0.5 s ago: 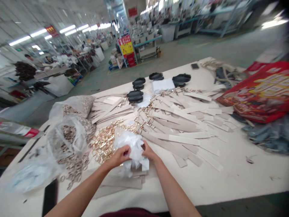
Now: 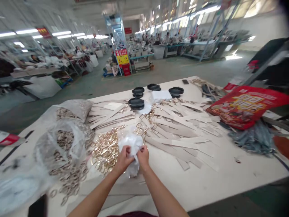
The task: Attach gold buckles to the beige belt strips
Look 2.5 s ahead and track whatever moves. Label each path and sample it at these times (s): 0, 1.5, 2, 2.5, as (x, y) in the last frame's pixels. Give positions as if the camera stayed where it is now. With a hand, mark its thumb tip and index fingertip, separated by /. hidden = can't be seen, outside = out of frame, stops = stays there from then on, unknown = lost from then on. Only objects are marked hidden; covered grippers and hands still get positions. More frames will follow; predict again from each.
crumpled white plastic bag: (131, 149) (100, 203) (76, 213) (79, 200)
left hand: (135, 158)/(132, 149) (78, 214)/(79, 194) (76, 216)/(79, 209) (87, 196)/(89, 193)

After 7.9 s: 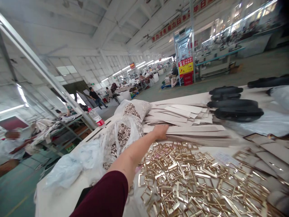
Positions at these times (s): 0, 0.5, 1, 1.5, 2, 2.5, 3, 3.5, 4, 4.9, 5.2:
stack of beige belt strips: (185, 133) (170, 114) outside outside outside outside outside outside outside stops
left hand: (167, 138)/(168, 128) (161, 119)/(159, 106) outside outside outside outside outside outside unknown

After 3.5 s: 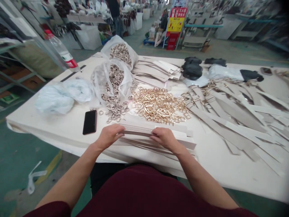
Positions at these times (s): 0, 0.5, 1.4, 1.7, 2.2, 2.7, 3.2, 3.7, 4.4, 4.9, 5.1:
beige belt strip: hidden (175, 151) (166, 147) (168, 147) (157, 132) (179, 145) (178, 141) (170, 138) (172, 136) (171, 137) (169, 139)
gold buckle: hidden hidden hidden hidden hidden hidden hidden hidden (136, 105) (140, 110) (139, 111)
small beige belt loop: hidden hidden hidden (108, 121) (129, 121) (142, 121) (143, 124) (150, 119) (155, 117) (153, 119) (152, 121)
left hand: (124, 135)/(125, 131) (138, 138)/(140, 135) (137, 130)/(136, 130) (111, 121)/(112, 120) (128, 120)/(128, 121) (142, 123)/(142, 121) (143, 124)/(144, 120) (146, 117)/(148, 118) (136, 105)/(137, 106) (139, 108)/(140, 108) (138, 108)/(139, 109)
right hand: (152, 137)/(153, 137) (148, 143)/(146, 140) (141, 134)/(142, 126) (143, 131)/(142, 128) (142, 127)/(139, 125) (146, 127)/(147, 127) (144, 129)/(144, 126) (150, 122)/(150, 120) (154, 119)/(154, 115) (153, 122)/(153, 116) (152, 124)/(152, 117)

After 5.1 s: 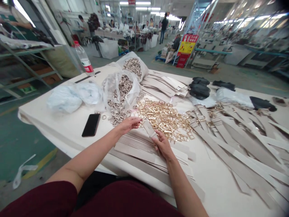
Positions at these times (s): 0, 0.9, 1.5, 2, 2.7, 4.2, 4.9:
beige belt strip: (168, 159) (170, 158) (170, 158) (169, 159) (171, 155) (168, 146) (163, 140)
gold buckle: (141, 122) (141, 118) (141, 123) (147, 133) (147, 133) (148, 130) (144, 122)
left hand: (141, 120)/(142, 121) (140, 117)/(140, 118) (140, 121)/(141, 121) (149, 133)/(151, 131) (148, 130)/(149, 131) (148, 122)/(152, 127) (145, 122)/(142, 124)
right hand: (153, 138)/(153, 131) (154, 140)/(154, 132) (152, 140)/(153, 133) (151, 134)/(154, 135) (149, 133)/(149, 136) (151, 127)/(154, 132) (144, 127)/(145, 126)

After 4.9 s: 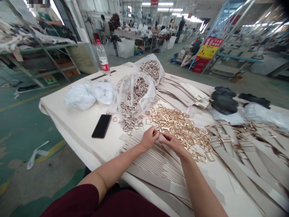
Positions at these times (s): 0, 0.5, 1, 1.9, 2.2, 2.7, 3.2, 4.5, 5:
beige belt strip: (181, 160) (178, 153) (182, 153) (189, 152) (191, 156) (188, 154) (187, 149) (215, 199) (165, 198)
gold buckle: (159, 134) (154, 132) (156, 133) (161, 135) (161, 136) (159, 134) (158, 132) (160, 157) (144, 157)
small beige belt loop: hidden hidden hidden hidden hidden hidden hidden (191, 181) (156, 181)
right hand: (159, 140)/(159, 137) (156, 134)/(156, 126) (137, 123)/(137, 123) (167, 137)/(164, 138) (165, 139)/(165, 140) (162, 135)/(162, 136) (160, 136)/(161, 136) (190, 201)/(190, 186) (166, 206)/(165, 208)

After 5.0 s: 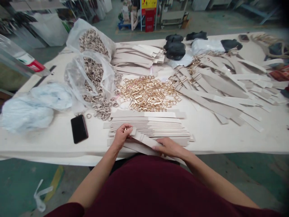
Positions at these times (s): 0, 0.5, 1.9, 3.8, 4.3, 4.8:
beige belt strip: (153, 143) (152, 143) (167, 132) (150, 134) (148, 138) (145, 143)
gold buckle: (126, 129) (122, 127) (118, 132) (136, 130) (134, 134) (131, 139)
small beige belt loop: (142, 138) (137, 134) (134, 132) hidden hidden hidden
left hand: (131, 128)/(130, 127) (128, 125)/(127, 124) (120, 127)/(119, 125) (142, 130)/(142, 127) unknown
right hand: (154, 147)/(156, 149) (170, 160)/(166, 155) (180, 141)/(184, 141) unknown

